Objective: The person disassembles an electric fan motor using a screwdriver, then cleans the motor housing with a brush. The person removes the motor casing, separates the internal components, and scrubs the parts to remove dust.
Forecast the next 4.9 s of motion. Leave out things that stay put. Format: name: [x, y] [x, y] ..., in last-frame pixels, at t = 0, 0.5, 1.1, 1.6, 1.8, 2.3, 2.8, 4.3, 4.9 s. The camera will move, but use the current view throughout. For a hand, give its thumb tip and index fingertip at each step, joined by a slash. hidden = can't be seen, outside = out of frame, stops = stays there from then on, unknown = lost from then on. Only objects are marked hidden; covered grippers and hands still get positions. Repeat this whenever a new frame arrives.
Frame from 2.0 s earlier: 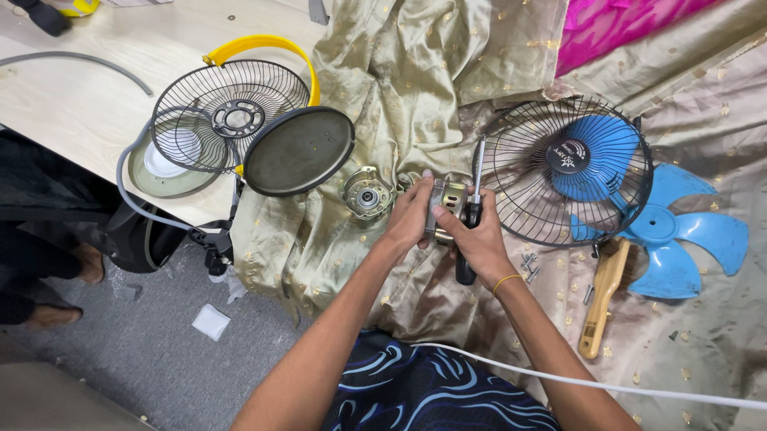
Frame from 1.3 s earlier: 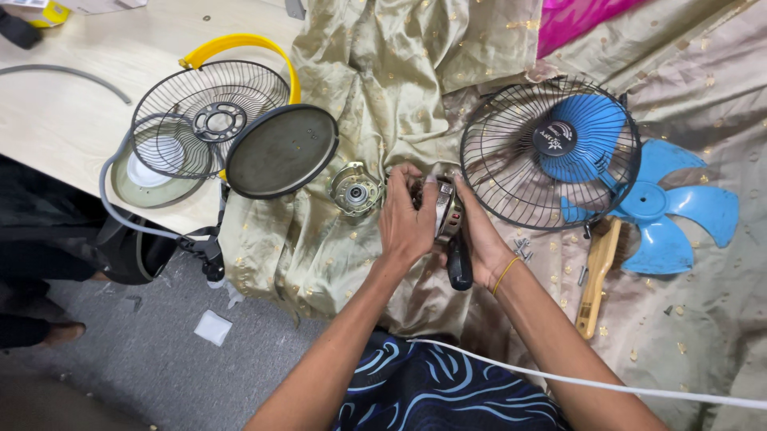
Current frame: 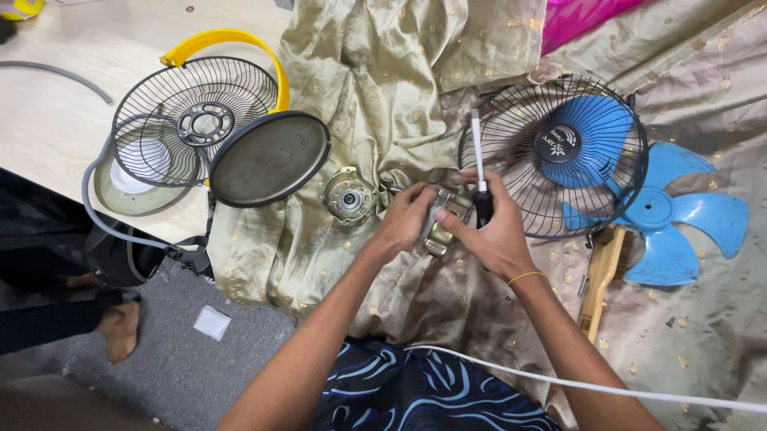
black-handled screwdriver: [482, 192] [464, 209] [467, 214] [462, 214] [460, 211] [469, 204] [492, 209] [488, 214] [497, 204]
metal motor housing with stator: [443, 221] [423, 217] [426, 216] [423, 217] [424, 216] [429, 210] [427, 209] [463, 207] [443, 187]
left hand: [434, 184]/[443, 189] [411, 169]/[411, 209] [428, 220]/[403, 192] [426, 224]/[407, 189] [425, 223]/[405, 192] [426, 209]/[410, 181] [432, 186]/[387, 189] [478, 199]/[458, 185] [415, 152]/[443, 176]
right hand: [438, 216]/[462, 176] [424, 230]/[444, 199] [427, 218]/[453, 205] [423, 236]/[446, 206] [425, 236]/[449, 210] [429, 222]/[457, 205] [466, 193]/[469, 196] [499, 190]/[478, 193] [492, 182]/[477, 196]

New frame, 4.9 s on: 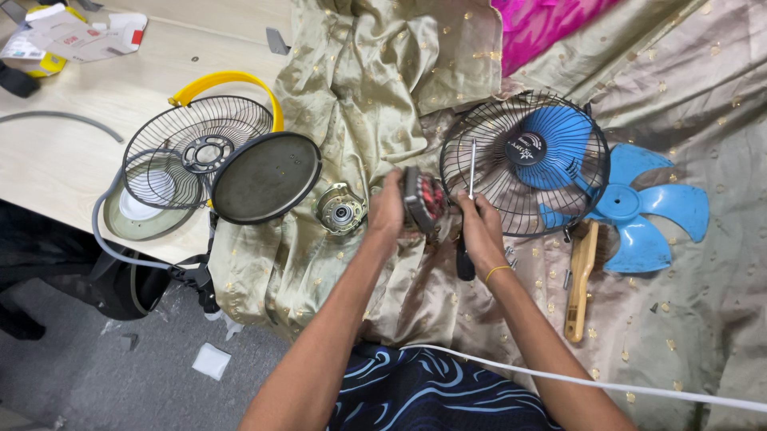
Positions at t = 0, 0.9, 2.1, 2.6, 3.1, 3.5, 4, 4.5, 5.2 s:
black-handled screwdriver: [469, 211] [475, 212] [453, 257] [454, 257] [424, 255] [442, 223] [479, 209] [471, 216] [428, 234]
metal motor housing with stator: [422, 200] [390, 189] [379, 198] [373, 196] [371, 193] [373, 199] [384, 197] [402, 258] [401, 263]
left hand: [395, 169]/[421, 191] [352, 173]/[386, 188] [348, 202]/[396, 192] [361, 205]/[394, 218] [390, 198]/[407, 204] [384, 193]/[370, 194] [406, 217]/[368, 176] [421, 286]/[392, 232] [420, 295]/[382, 243]
right hand: [462, 192]/[452, 205] [468, 184]/[467, 188] [434, 238]/[432, 219] [429, 232]/[428, 219] [415, 256]/[413, 238] [453, 231]/[451, 226] [493, 187]/[502, 185] [538, 170]/[524, 192] [462, 195]/[455, 216]

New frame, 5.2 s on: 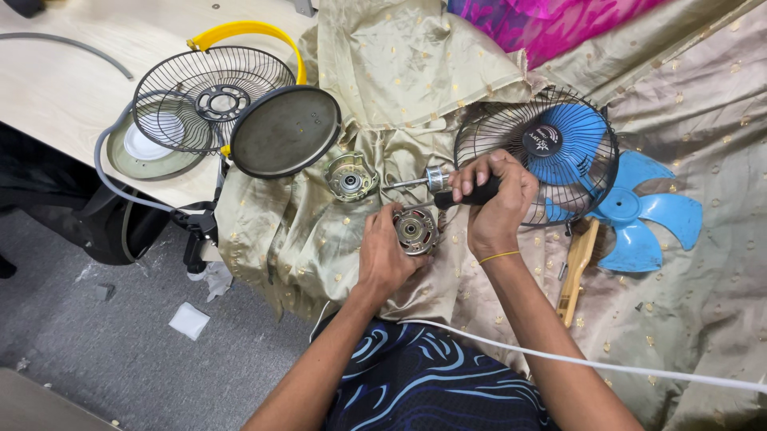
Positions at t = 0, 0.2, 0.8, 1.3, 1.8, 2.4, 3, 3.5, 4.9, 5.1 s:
black-handled screwdriver: [455, 195] [447, 201] [426, 168] [407, 152] [397, 157] [413, 142] [423, 136] [417, 134] [395, 149] [419, 132]
left hand: [429, 263]/[397, 208] [431, 263]/[398, 211] [430, 263]/[399, 207] [430, 263]/[399, 208] [430, 262]/[398, 209] [430, 262]/[398, 209] [430, 261]/[399, 210] [403, 214]/[397, 206] [411, 213]/[403, 199] [408, 209]/[405, 196]
right hand: [495, 159]/[486, 179] [484, 166]/[472, 186] [445, 99]/[430, 129] [391, 88]/[391, 111] [377, 99]/[379, 133] [409, 89]/[399, 113] [407, 91]/[402, 128] [406, 86]/[399, 117] [366, 92]/[373, 148] [416, 71]/[392, 109]

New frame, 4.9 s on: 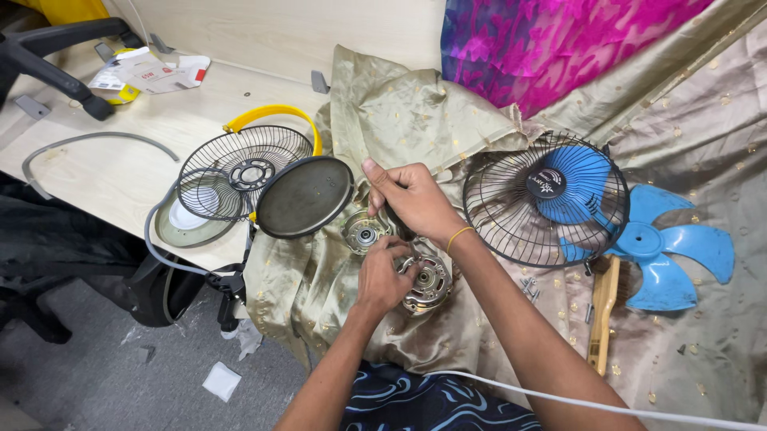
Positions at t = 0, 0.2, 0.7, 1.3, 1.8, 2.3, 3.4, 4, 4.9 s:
black-handled screwdriver: [393, 210] [415, 193] [405, 199] [404, 212] [396, 199] [408, 196] [402, 197] stops
left hand: [420, 267]/[411, 254] [417, 263]/[413, 251] [419, 258]/[406, 240] [413, 262]/[405, 240] [417, 259]/[399, 234] [418, 262]/[404, 248] [421, 257]/[406, 249] [422, 261]/[403, 243] [422, 265]/[403, 236]
right hand: [362, 166]/[374, 211] [406, 143]/[390, 176] [379, 166]/[382, 198] [421, 139]/[391, 173] [365, 166]/[374, 183] [379, 166]/[388, 177] [371, 175]/[380, 186] stops

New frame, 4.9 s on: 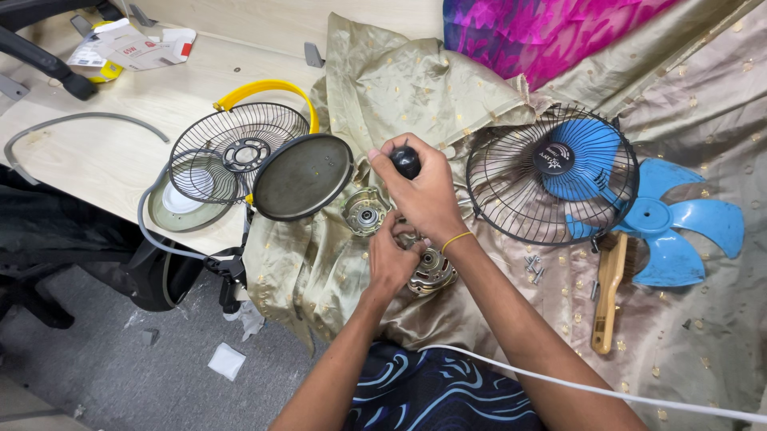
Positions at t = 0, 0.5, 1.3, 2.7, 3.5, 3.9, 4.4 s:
black-handled screwdriver: [406, 174] [405, 175] [412, 178] [402, 187] [419, 176] [402, 182] [385, 194]
left hand: [426, 245]/[407, 214] [425, 242]/[400, 227] [426, 249]/[406, 229] [418, 234]/[398, 227] [413, 240]/[398, 234] [412, 240]/[402, 234] [421, 241]/[405, 228]
right hand: [372, 153]/[380, 165] [372, 151]/[381, 164] [380, 158]/[387, 167] [367, 164]/[379, 172] [386, 155]/[399, 155] [372, 164]/[384, 159] [380, 139]/[373, 184]

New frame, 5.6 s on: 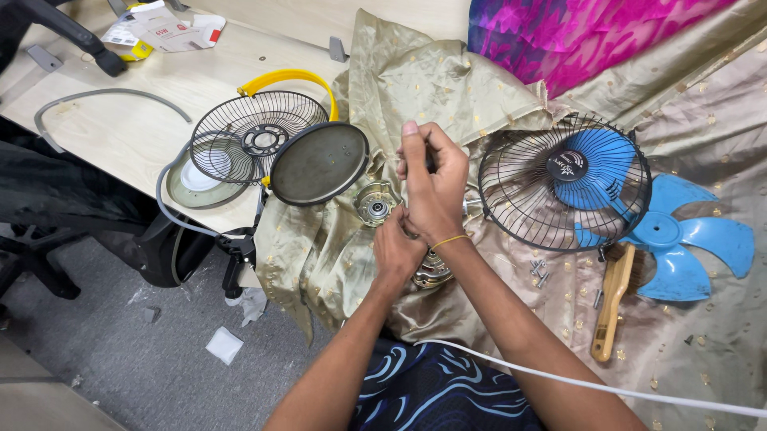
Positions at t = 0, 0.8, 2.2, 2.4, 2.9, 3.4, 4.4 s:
black-handled screwdriver: [425, 171] [429, 166] [429, 168] [430, 165] [425, 163] [446, 163] [618, 253]
metal motor housing with stator: [430, 262] [434, 264] [432, 266] [433, 266] [432, 265] [442, 267] [449, 262]
left hand: [419, 230]/[410, 221] [427, 235]/[414, 227] [428, 239]/[416, 225] [429, 238]/[411, 229] [430, 237]/[416, 228] [442, 231]/[429, 221] [533, 279]/[532, 273]
right hand: [409, 128]/[399, 155] [411, 123]/[410, 155] [400, 128]/[407, 145] [395, 130]/[406, 145] [391, 135]/[405, 148] [413, 126]/[424, 138] [706, 192]/[700, 213]

